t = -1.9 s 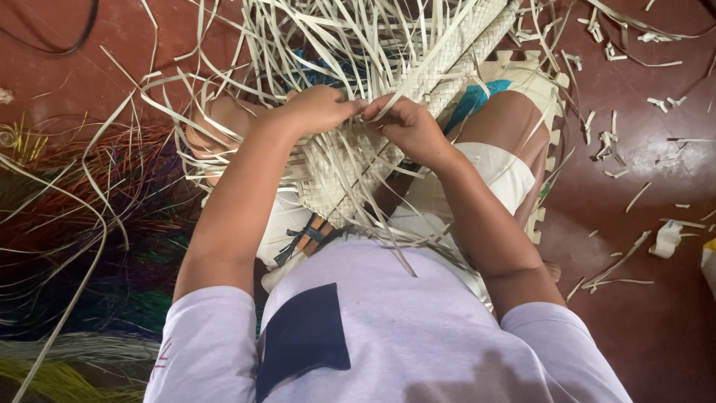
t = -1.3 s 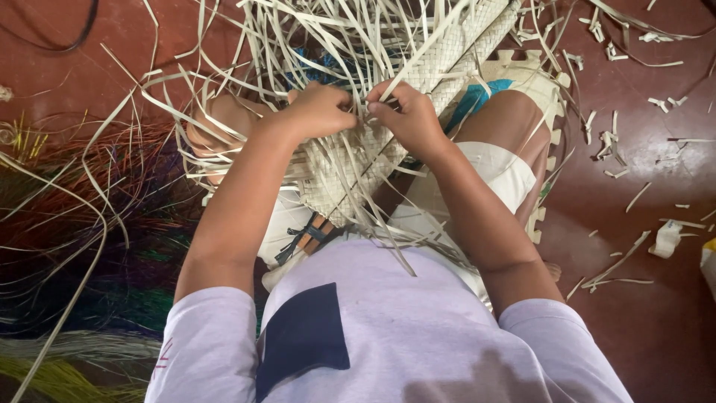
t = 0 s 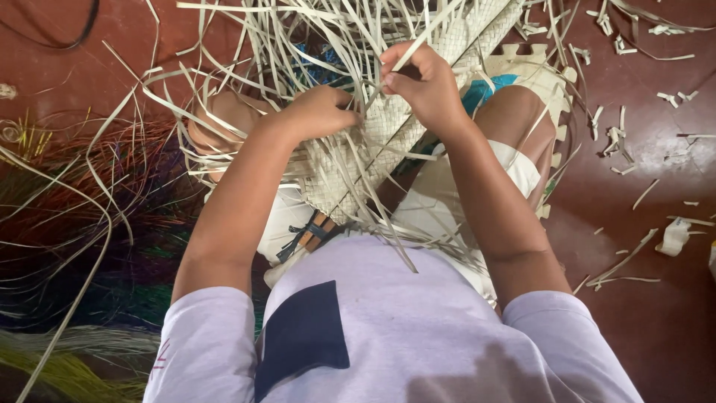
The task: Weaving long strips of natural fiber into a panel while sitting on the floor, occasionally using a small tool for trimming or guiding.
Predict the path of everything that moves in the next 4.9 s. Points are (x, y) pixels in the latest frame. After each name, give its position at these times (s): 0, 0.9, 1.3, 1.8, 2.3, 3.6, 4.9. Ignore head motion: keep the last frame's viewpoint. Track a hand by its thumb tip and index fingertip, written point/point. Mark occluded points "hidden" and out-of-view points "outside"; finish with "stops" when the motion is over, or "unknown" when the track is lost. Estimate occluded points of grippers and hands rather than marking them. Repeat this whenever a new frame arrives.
left hand: (363, 120)/(352, 98) (371, 123)/(354, 122) (361, 130)/(347, 131) (363, 132)/(335, 118) (365, 132)/(335, 121) (365, 132)/(349, 132) (367, 115)/(338, 129)
right hand: (389, 75)/(384, 62) (379, 114)/(370, 108) (374, 92)/(369, 91) (371, 100)/(367, 89) (371, 101)/(362, 93) (372, 110)/(383, 100) (361, 112)/(366, 103)

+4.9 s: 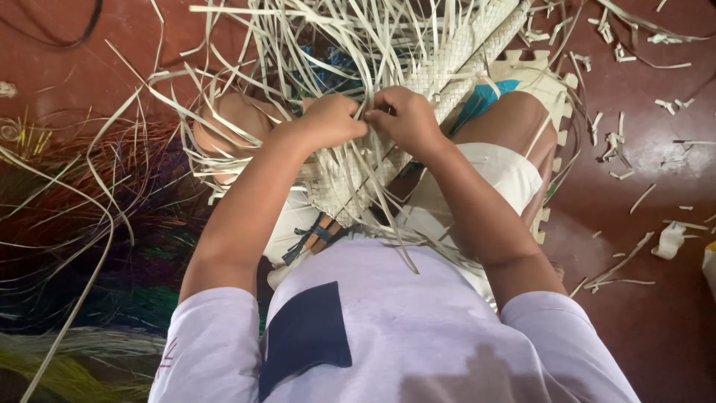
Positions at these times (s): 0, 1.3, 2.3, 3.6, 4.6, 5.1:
woven pale fiber panel: (395, 127) (397, 124) (397, 129) (401, 119) (410, 110) (407, 109)
left hand: (371, 119)/(342, 132) (367, 131)/(355, 135) (367, 132)/(356, 132) (369, 125)/(353, 135) (372, 125)/(357, 131) (365, 118)/(360, 115)
right hand: (365, 115)/(371, 107) (407, 141)/(404, 143) (382, 117)/(383, 116) (376, 125)/(379, 124) (342, 184)/(332, 185) (339, 172)/(312, 162)

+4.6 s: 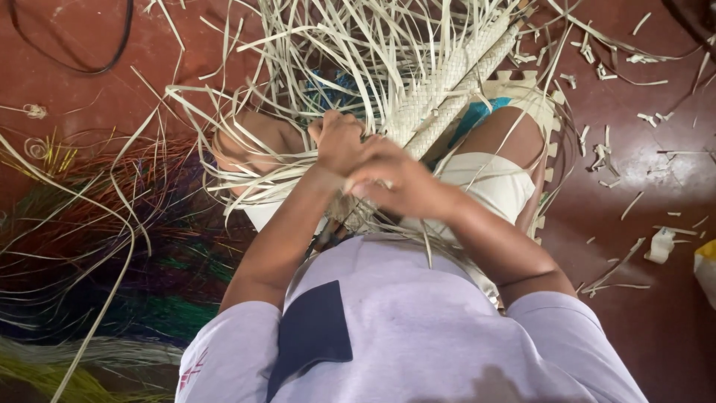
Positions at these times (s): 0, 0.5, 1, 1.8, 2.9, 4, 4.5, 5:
woven pale fiber panel: (409, 125) (407, 124) (402, 133) (420, 114) stops
left hand: (376, 138)/(361, 145) (370, 132)/(365, 129) (327, 172)/(330, 161) (276, 152)/(284, 142) (294, 135)/(293, 131) (294, 134)/(296, 131) (300, 124)/(301, 122) (303, 134)/(307, 126)
right hand: (351, 190)/(342, 191) (352, 176)/(328, 168) (394, 163)/(404, 152) (488, 198)/(497, 205) outside outside outside outside

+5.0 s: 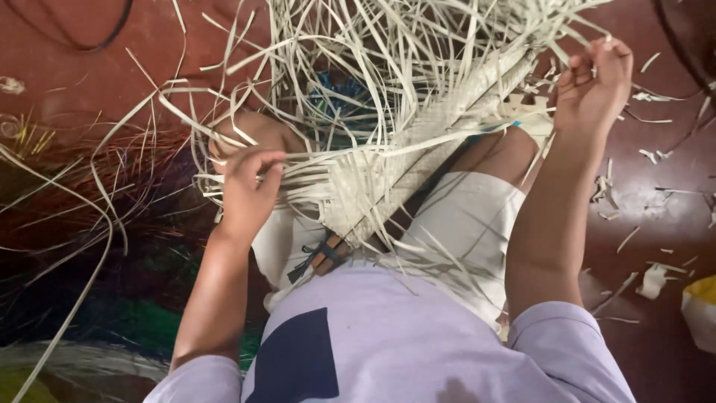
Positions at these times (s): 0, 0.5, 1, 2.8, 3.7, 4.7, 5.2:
long pale fiber strip: (576, 34) (603, 56) (562, 192) (299, 200) (387, 222) (408, 276) (380, 238)
left hand: (277, 164)/(283, 156) (333, 208)/(347, 207) (415, 298)/(436, 299) unknown
right hand: (600, 45)/(608, 47) (643, 81)/(636, 83) (557, 280)/(572, 280) (575, 201)/(576, 197) (466, 180)/(458, 176) (419, 277)/(413, 278) (512, 205)/(510, 206)

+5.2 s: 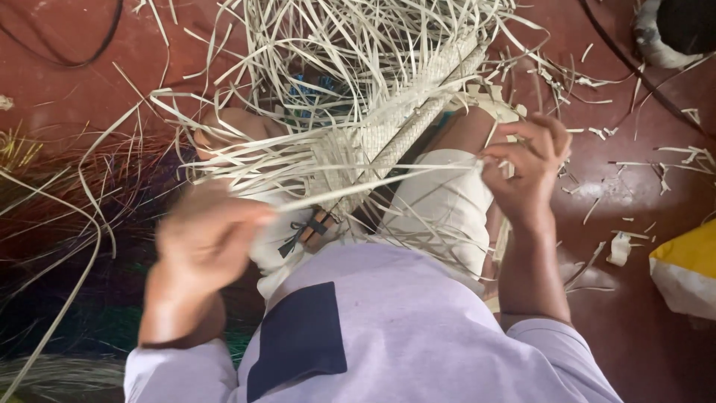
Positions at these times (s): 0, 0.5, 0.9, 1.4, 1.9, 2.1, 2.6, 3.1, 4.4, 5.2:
long pale fiber strip: (369, 186) (306, 130) (407, 173) (385, 160) (345, 143) (335, 139) (417, 169) (410, 168) (397, 168) (399, 168)
left hand: (262, 212)/(279, 219) (41, 116)/(42, 129) (403, 177)/(405, 151) (317, 186)/(313, 186) (186, 152)/(197, 151) (184, 145)/(181, 150) (399, 183)/(397, 185) (396, 181)/(398, 184) (386, 159)/(387, 166) (391, 172)/(382, 175)
right hand: (489, 154)/(488, 154) (501, 149)/(491, 145) (404, 171)/(411, 176) (452, 137)/(453, 134) (485, 141)/(476, 139) (481, 142)/(473, 143) (433, 163)/(430, 158) (429, 152)/(422, 147) (400, 173)/(400, 158) (397, 164)/(398, 147)

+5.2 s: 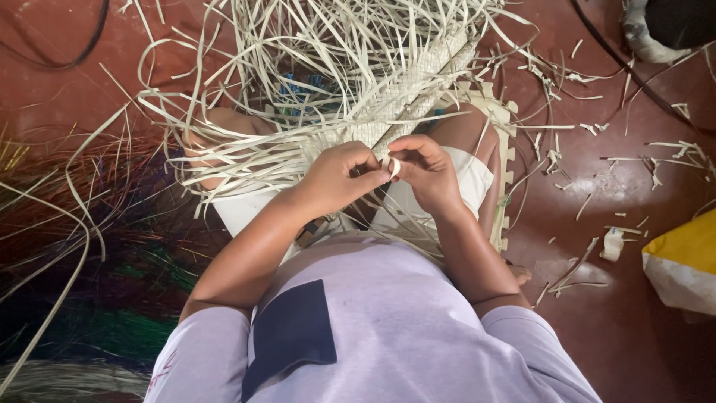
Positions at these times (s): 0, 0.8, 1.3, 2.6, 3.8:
long pale fiber strip: (394, 167) (392, 174) (394, 167) (357, 98) (346, 123)
left hand: (386, 172)/(377, 174) (390, 174)/(387, 163) (396, 188)/(390, 155) (352, 98)/(347, 102) (324, 126)/(324, 124)
right hand: (391, 163)/(393, 146) (393, 167)/(398, 154) (399, 158)/(403, 143) (367, 89)/(362, 83) (401, 151)/(396, 133)

